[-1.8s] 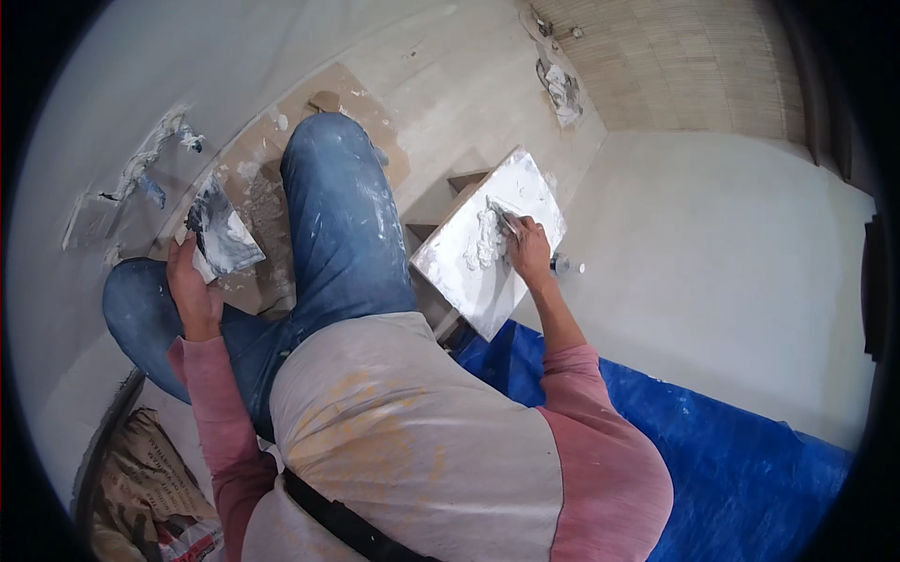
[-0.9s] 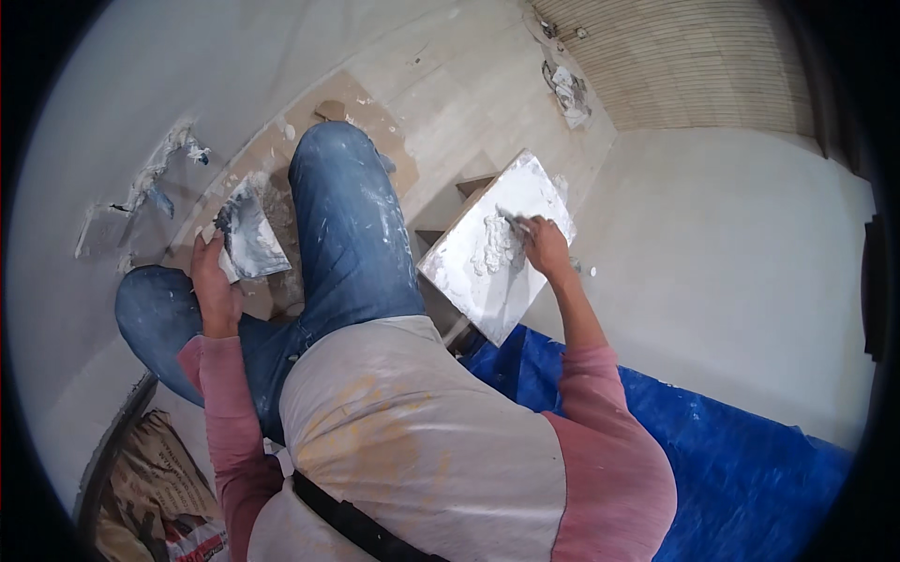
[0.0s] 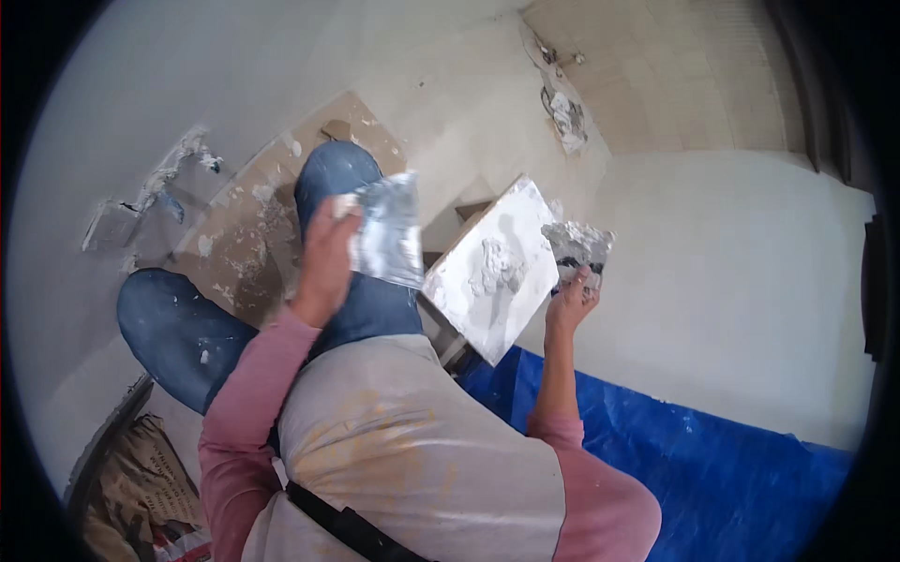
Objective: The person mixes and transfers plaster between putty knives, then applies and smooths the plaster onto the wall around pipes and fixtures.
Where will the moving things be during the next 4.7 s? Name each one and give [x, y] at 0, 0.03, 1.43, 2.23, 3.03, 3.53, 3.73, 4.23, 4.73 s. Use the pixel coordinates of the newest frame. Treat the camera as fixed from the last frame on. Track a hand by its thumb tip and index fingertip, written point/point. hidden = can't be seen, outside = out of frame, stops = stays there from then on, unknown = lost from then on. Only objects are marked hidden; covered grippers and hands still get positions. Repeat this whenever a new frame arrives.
wide metal putty knife: [384, 229] [401, 229] [172, 256] [222, 281] [163, 271] [146, 267] [141, 265] [188, 294] [162, 264]
wide metal putty knife: [578, 253] [581, 249] [226, 244] [246, 200] [227, 162] [235, 254] [260, 186] [215, 248] [224, 228]
left hand: [356, 212]/[363, 207] [368, 210]/[375, 205] [153, 289]/[153, 275] [186, 278]/[188, 242] [140, 295]/[134, 270] [124, 301]/[121, 286] [112, 292]/[109, 271] [146, 263]/[157, 236] [136, 271]/[133, 245]
right hand: [581, 264]/[580, 260] [581, 263]/[580, 258] [249, 247]/[215, 222] [240, 163]/[216, 175] [252, 147]/[244, 147] [241, 257]/[220, 235] [279, 205]/[273, 190] [273, 267]/[221, 292] [280, 243]/[226, 250]

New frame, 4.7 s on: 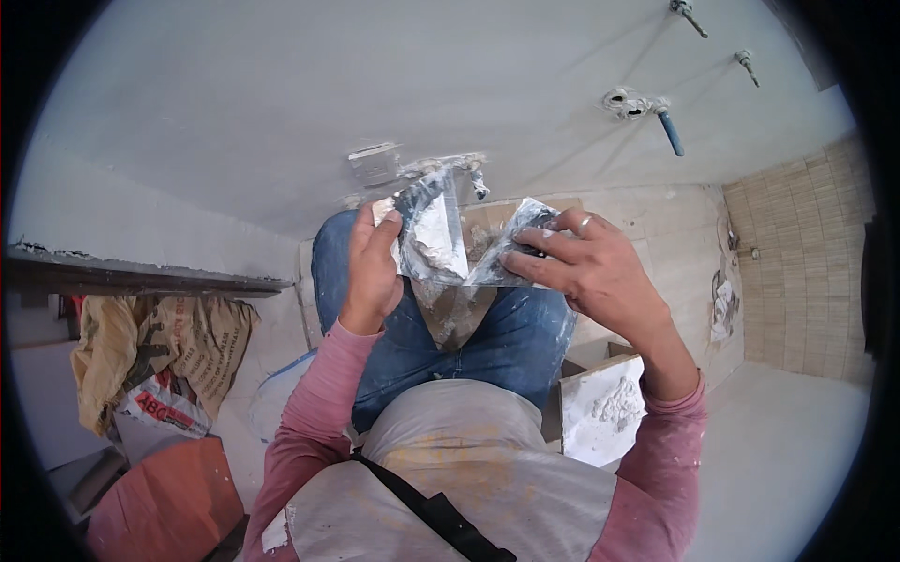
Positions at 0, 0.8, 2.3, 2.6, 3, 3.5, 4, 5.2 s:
wide metal putty knife: [427, 228] [430, 234] [418, 160] [369, 98] [342, 110] [319, 122] [324, 122] [354, 124]
wide metal putty knife: [516, 246] [496, 252] [594, 257] [606, 227] [584, 217] [573, 205] [569, 206] [656, 141]
left hand: [405, 214]/[412, 196] [397, 233]/[401, 221] [393, 128]/[410, 113] [398, 48]/[384, 56] [375, 67]/[342, 68] [346, 73]/[312, 78] [348, 73]/[315, 78] [370, 78]/[346, 81]
right hand: [544, 282]/[511, 260] [510, 274]/[490, 234] [596, 271]/[593, 253] [615, 235]/[615, 222] [589, 220]/[589, 217] [580, 208]/[576, 210] [574, 206]/[570, 209] [654, 146]/[654, 149]

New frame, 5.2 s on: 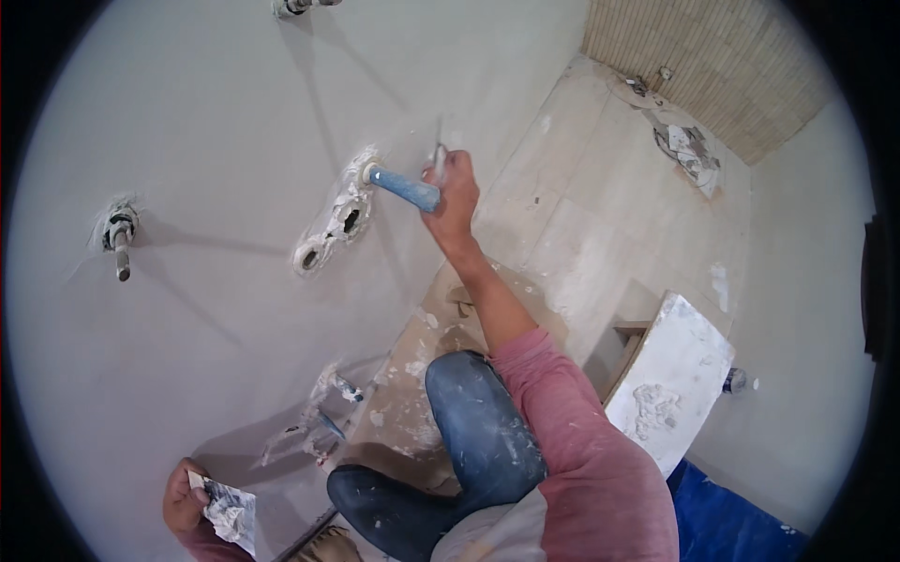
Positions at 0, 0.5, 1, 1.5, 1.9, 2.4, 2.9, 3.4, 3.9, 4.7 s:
wide metal putty knife: [437, 155] [476, 243] [464, 240] [461, 167] [479, 164] [469, 219] [469, 235] [472, 146] [467, 189] [461, 252]
right hand: [439, 167]/[446, 163] [482, 239]/[480, 242] [469, 233]/[470, 237] [459, 175]/[457, 174] [481, 177]/[482, 172] [472, 225]/[472, 222] [475, 227]/[476, 232] [476, 147]/[474, 147] [468, 203]/[464, 193] [465, 249]/[464, 250]

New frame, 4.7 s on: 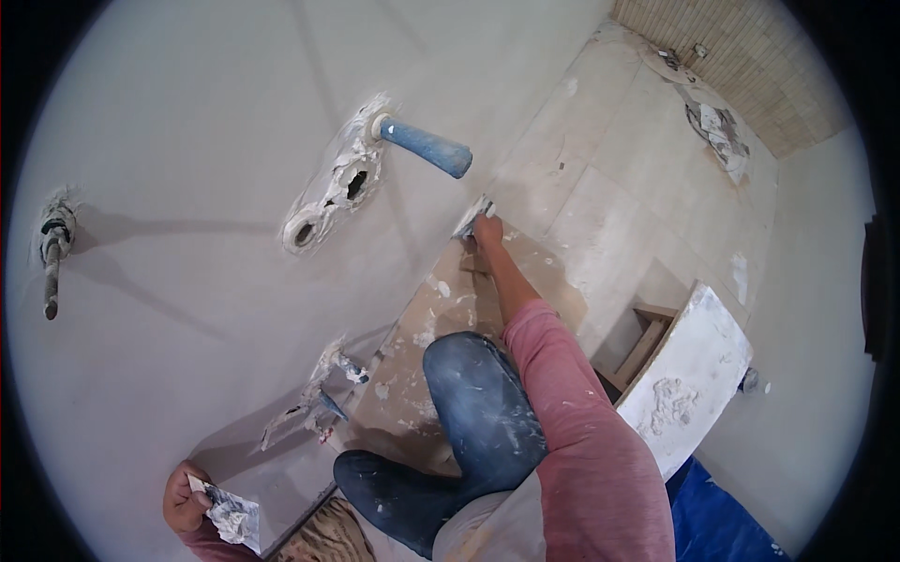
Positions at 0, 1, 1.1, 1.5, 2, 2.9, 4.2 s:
wide metal putty knife: [474, 218] [443, 198] [458, 225] [491, 223] [504, 226] [467, 229] [460, 234]
right hand: [478, 215]/[477, 216] [450, 205]/[459, 201] [467, 224]/[470, 222] [505, 222]/[496, 222] [515, 225]/[508, 223] [474, 223]/[476, 224] [467, 232]/[468, 239]

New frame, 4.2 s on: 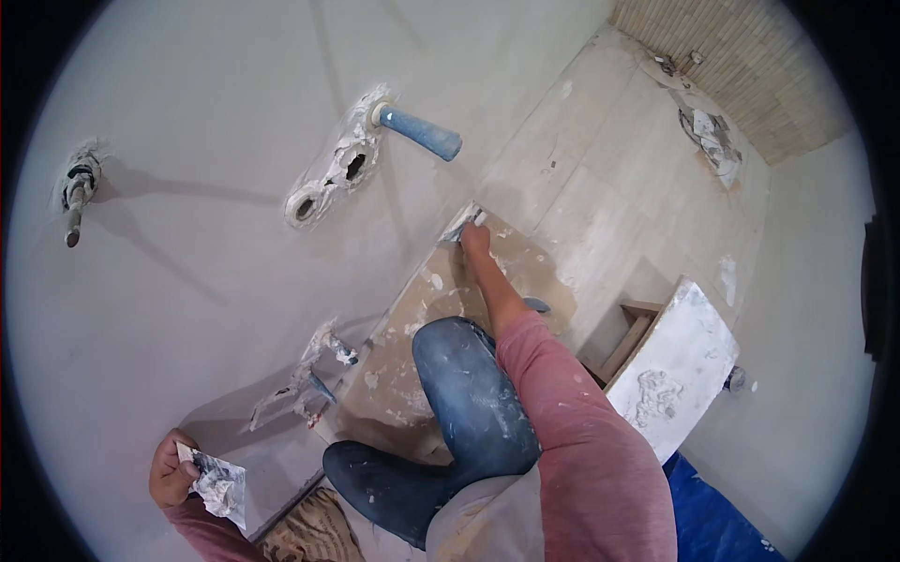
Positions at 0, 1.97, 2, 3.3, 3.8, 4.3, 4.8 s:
wide metal putty knife: [463, 223] [455, 154] [450, 152] [464, 224] [470, 229] [465, 215] [442, 224]
right hand: [469, 221]/[470, 228] [459, 159]/[456, 159] [452, 162]/[451, 159] [464, 219]/[468, 223] [473, 226]/[475, 231] [470, 208]/[469, 211] [444, 236]/[450, 223]

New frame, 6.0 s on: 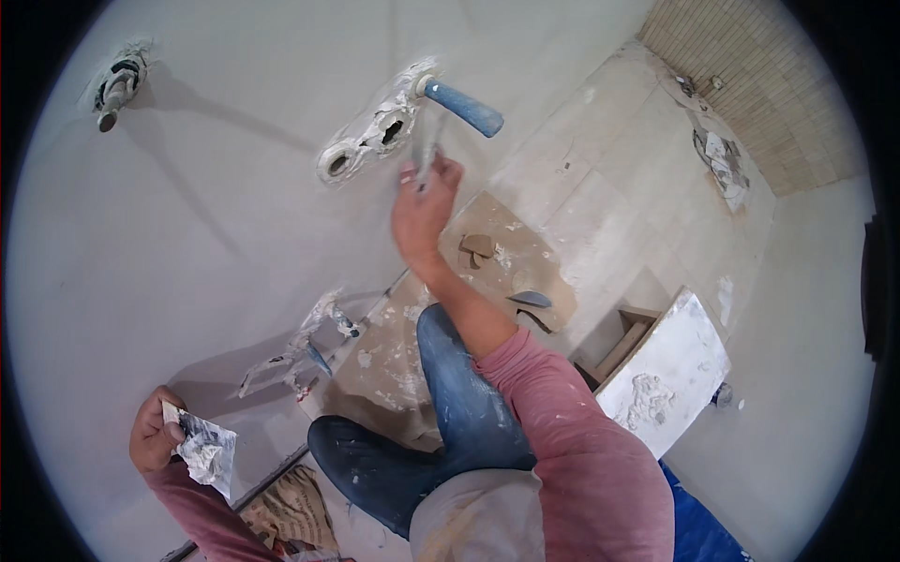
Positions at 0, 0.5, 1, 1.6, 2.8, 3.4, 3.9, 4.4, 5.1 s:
wide metal putty knife: [204, 448] [206, 437] [205, 446] [235, 407] [330, 427] [314, 435] [161, 496] [118, 478] [120, 486]
wide metal putty knife: [427, 152] [483, 219] [461, 193] [421, 264] [354, 446] [359, 452] [505, 260] [496, 235] [464, 238]
left hand: [176, 431]/[175, 416] [179, 419]/[177, 403] [176, 434]/[176, 418] [203, 394]/[209, 373] [293, 415]/[292, 390] [273, 428]/[273, 408] [120, 481]/[124, 459] [91, 461]/[89, 431] [91, 462]/[90, 443]
right hand: [417, 173]/[442, 156] [481, 214]/[480, 220] [459, 193]/[457, 194] [428, 291]/[432, 281] [393, 457]/[361, 467] [402, 457]/[363, 471] [523, 262]/[503, 245] [506, 240]/[497, 230] [457, 241]/[461, 237]

